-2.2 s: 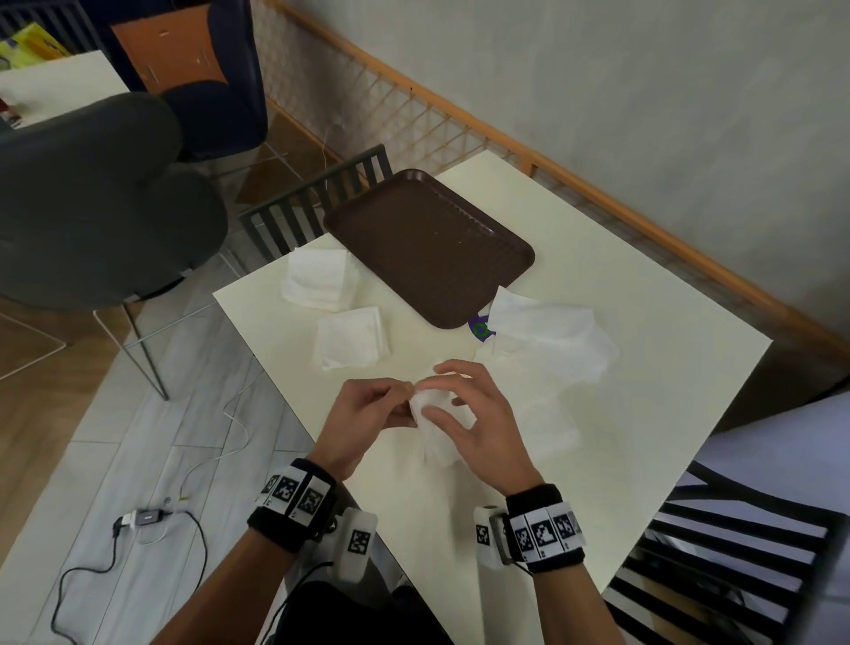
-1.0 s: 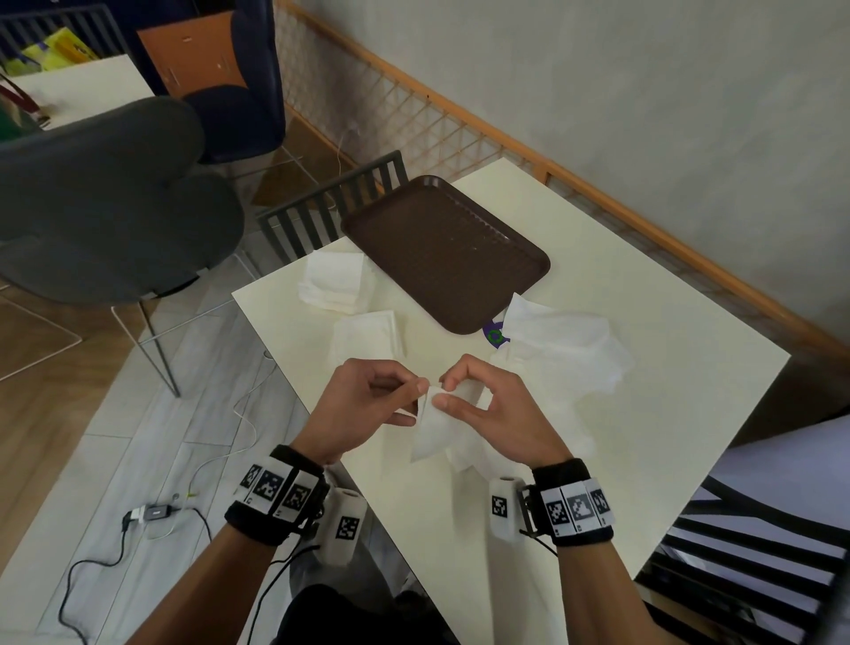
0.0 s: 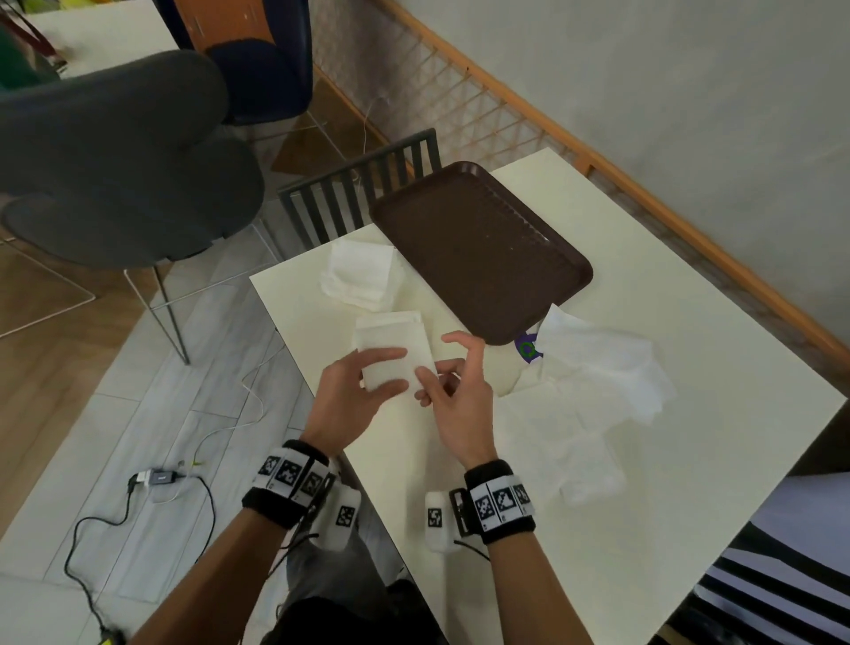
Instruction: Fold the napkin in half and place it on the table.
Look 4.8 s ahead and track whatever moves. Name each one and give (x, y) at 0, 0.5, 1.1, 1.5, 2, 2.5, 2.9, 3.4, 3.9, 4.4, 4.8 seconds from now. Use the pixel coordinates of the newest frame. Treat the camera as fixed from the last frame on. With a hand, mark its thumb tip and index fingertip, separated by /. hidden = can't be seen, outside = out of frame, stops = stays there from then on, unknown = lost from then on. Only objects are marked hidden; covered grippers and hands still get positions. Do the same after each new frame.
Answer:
white paper napkin: (545, 419) (545, 419) (485, 431) (484, 442) (504, 378) (511, 381) (513, 391) (435, 416) (393, 332) (391, 342) (391, 342)
white paper napkin: hidden hidden hidden hidden hidden (482, 466) (482, 466) (476, 455) (470, 446) (466, 439) (485, 402)
left hand: (405, 382)/(404, 351) (377, 366)/(379, 343) (476, 409)/(454, 384) (471, 395)/(464, 396) (489, 385)/(485, 376) (462, 352)/(490, 356) (456, 349)/(487, 355) (432, 364)/(433, 396) (374, 335)/(375, 319) (408, 389)/(410, 374) (454, 414)/(443, 402)
right hand: (424, 366)/(442, 345) (425, 361)/(435, 352) (506, 394)/(514, 404) (506, 412)/(521, 414) (531, 382)/(531, 374) (538, 372)/(543, 371) (531, 362)/(536, 365) (460, 352)/(462, 384) (419, 340)/(421, 333) (472, 416)/(476, 403) (499, 382)/(506, 385)

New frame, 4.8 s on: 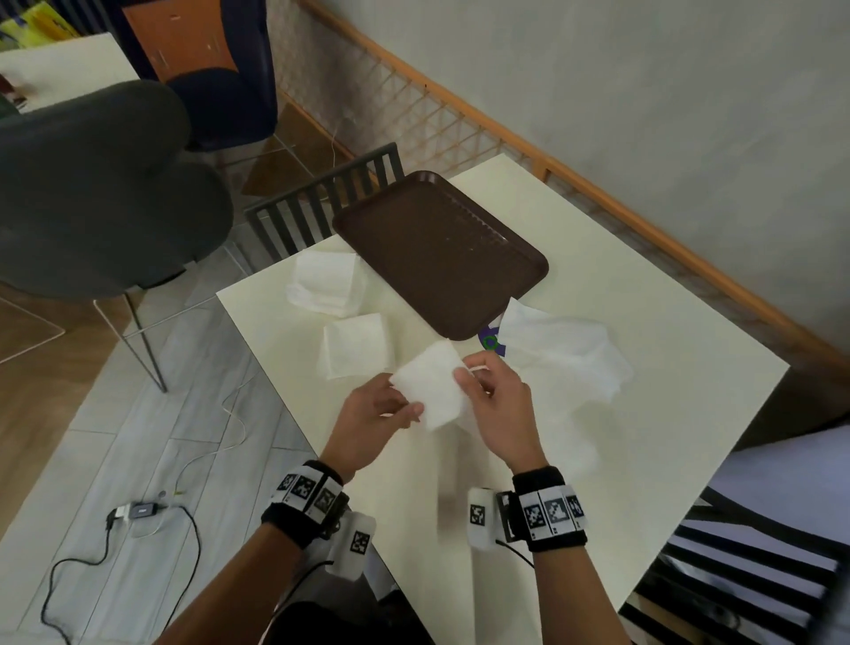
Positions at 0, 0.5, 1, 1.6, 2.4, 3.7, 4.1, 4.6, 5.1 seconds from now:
white paper napkin: (433, 383) (355, 327) (359, 341) (359, 341) (359, 341) (359, 341) (359, 341) hidden hidden
white paper napkin: (551, 399) (551, 399) (551, 399) (479, 432) (446, 427) (459, 411) (427, 428) (341, 329) (333, 333)
left hand: (419, 405)/(408, 395) (343, 345)/(342, 337) (350, 382)/(348, 359) (453, 426)/(431, 383) (412, 388)/(409, 386) (411, 362)/(428, 360) (391, 375)/(413, 388) (344, 319)/(333, 321) (341, 349)/(339, 324)
right hand: (457, 371)/(464, 373) (386, 345)/(376, 337) (445, 387)/(430, 373) (473, 402)/(492, 401) (464, 400)/(470, 410) (499, 377)/(492, 379) (459, 349)/(447, 362) (386, 312)/(400, 322) (412, 352)/(419, 340)

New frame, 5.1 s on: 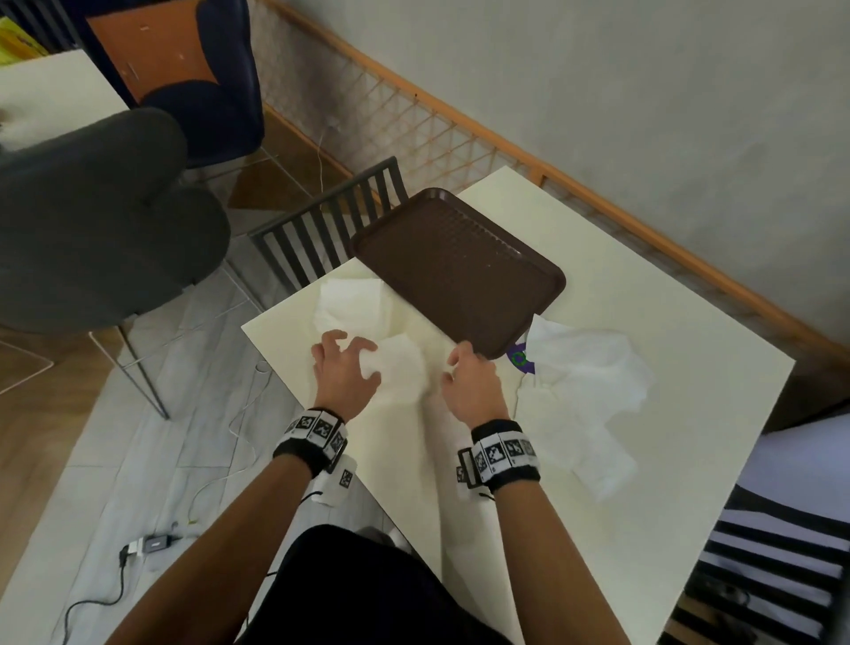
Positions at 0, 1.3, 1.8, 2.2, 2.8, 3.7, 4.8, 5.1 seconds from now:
white paper napkin: (547, 423) (458, 378) (467, 377) (433, 388) (386, 365) stops
white paper napkin: hidden hidden hidden hidden (556, 419) (516, 411) (623, 429) (634, 454)
left hand: (377, 379)/(372, 354) (426, 350)/(444, 347) (410, 338)/(437, 342) (437, 334)/(430, 353) (380, 367)/(371, 352) (492, 403)/(480, 393) (568, 380)/(579, 374) (557, 386)/(586, 396)
right hand: (450, 377)/(455, 365) (489, 356)/(484, 353) (486, 346)/(487, 350) (445, 332)/(450, 357) (411, 360)/(408, 355) (525, 405)/(527, 397) (613, 409)/(623, 399) (626, 413)/(638, 423)

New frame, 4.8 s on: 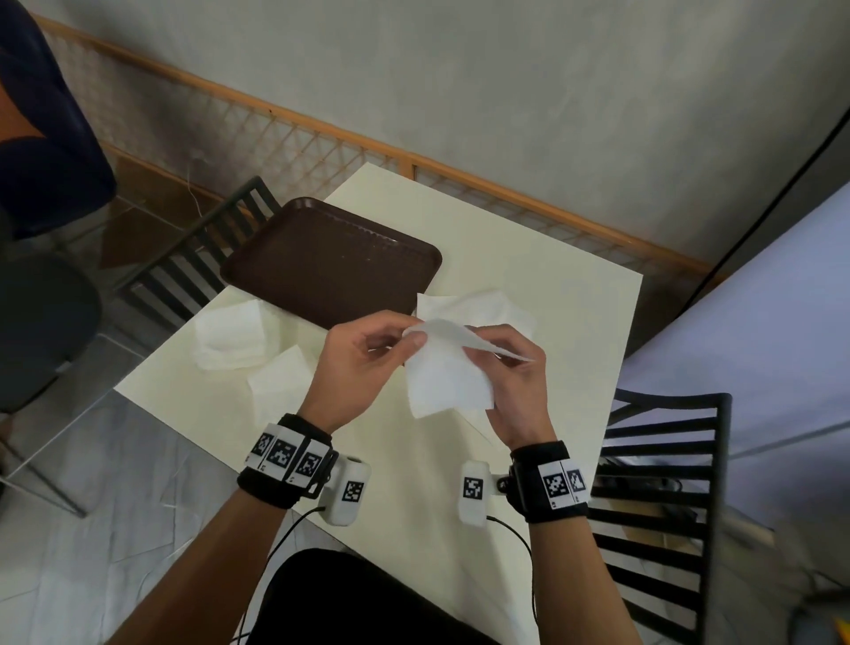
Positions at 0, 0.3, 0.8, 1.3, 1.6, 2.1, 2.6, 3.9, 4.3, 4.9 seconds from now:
white paper napkin: (449, 366) (453, 382) (374, 357) (257, 335) (261, 360) stops
white paper napkin: hidden hidden hidden (443, 381) (443, 381) (454, 385) (322, 345) (360, 329) (371, 359) (370, 369)
left hand: (417, 340)/(424, 332) (408, 348)/(429, 349) (341, 332)/(359, 343) (268, 313)/(262, 333) (272, 368)/(262, 363) (299, 361)/(291, 359) (371, 358)/(365, 351) (391, 335)/(376, 300) (395, 398)/(390, 380) (390, 371)/(392, 373)
right hand: (468, 354)/(468, 342) (480, 354)/(480, 359) (433, 327)/(424, 324) (342, 293)/(345, 318) (305, 355)/(311, 351) (447, 393)/(451, 381) (384, 356)/(385, 365) (417, 380)/(415, 375) (418, 381)/(419, 378) (430, 394)/(430, 384)

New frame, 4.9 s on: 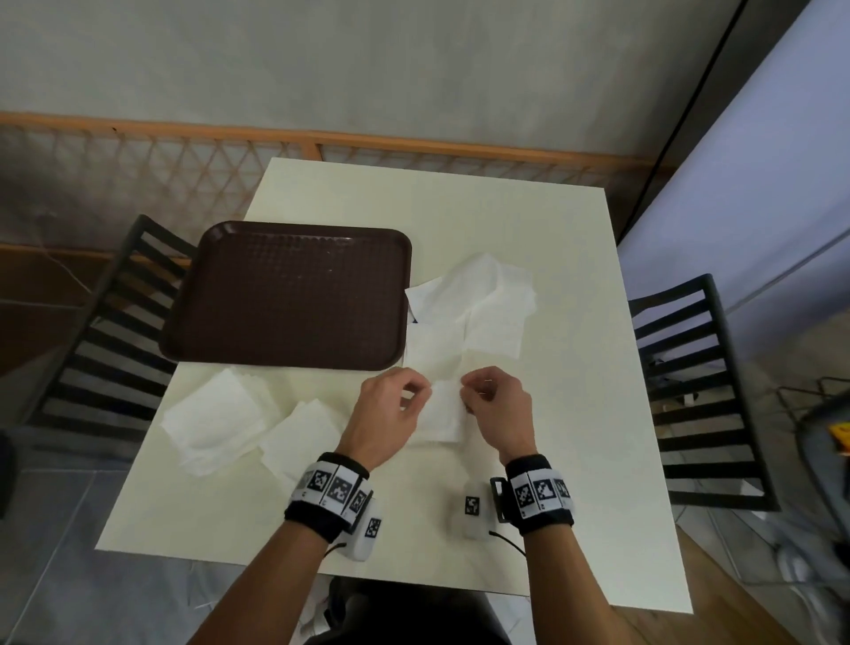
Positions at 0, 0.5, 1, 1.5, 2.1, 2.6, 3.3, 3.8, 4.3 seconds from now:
white paper napkin: (440, 411) (432, 377) (408, 386) (389, 368) (426, 390) (438, 384) (425, 403) (386, 430) (308, 441)
left hand: (427, 390)/(429, 391) (419, 329)/(416, 337) (419, 334)/(416, 343) (408, 332)/(408, 337) (425, 346)/(429, 347) (416, 307)/(406, 299) (380, 350)/(400, 353) (361, 361)/(369, 375) (310, 412)/(295, 424)
right hand: (471, 393)/(467, 382) (457, 360)/(464, 363) (436, 347)/(439, 331) (430, 343)/(432, 341) (441, 353)/(444, 355) (459, 351)/(475, 373) (460, 368)/(449, 363) (457, 398)/(432, 388) (349, 371)/(358, 399)

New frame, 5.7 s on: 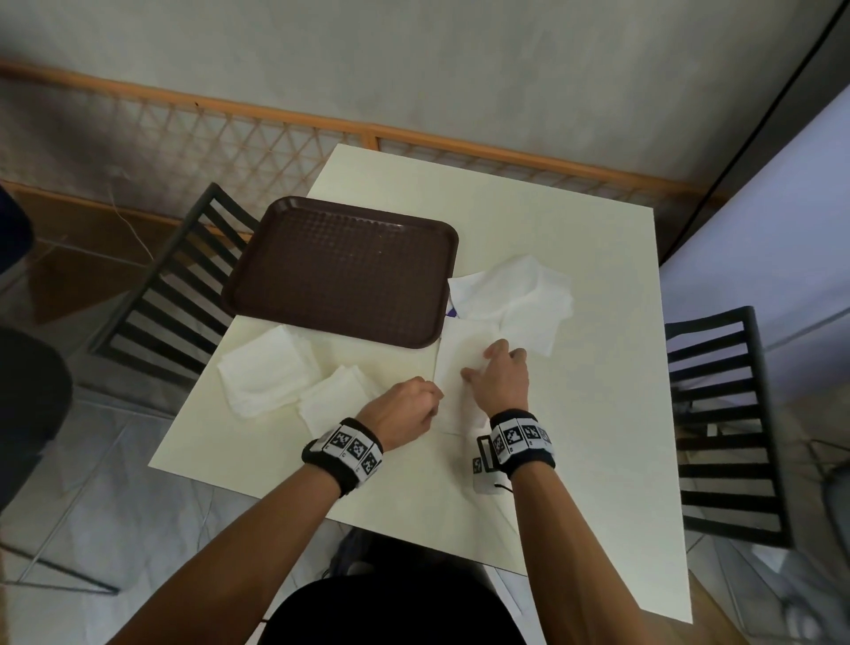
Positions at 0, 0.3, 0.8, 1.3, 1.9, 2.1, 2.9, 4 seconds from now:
white paper napkin: (461, 376) (464, 378) (461, 389) (436, 359) (440, 355) (443, 374) (395, 418) (358, 401)
left hand: (427, 410)/(433, 409) (427, 410)/(429, 413) (436, 351)/(430, 354) (436, 341)/(435, 333) (410, 342)/(421, 318) (391, 332)/(416, 334) (370, 368)/(384, 386) (369, 408)/(354, 395)
right hand: (466, 372)/(489, 359) (481, 377)/(494, 368) (493, 374)/(487, 372) (469, 355)/(499, 330) (473, 347)/(505, 308) (476, 340)/(474, 344) (403, 350)/(426, 383) (489, 340)/(488, 328)

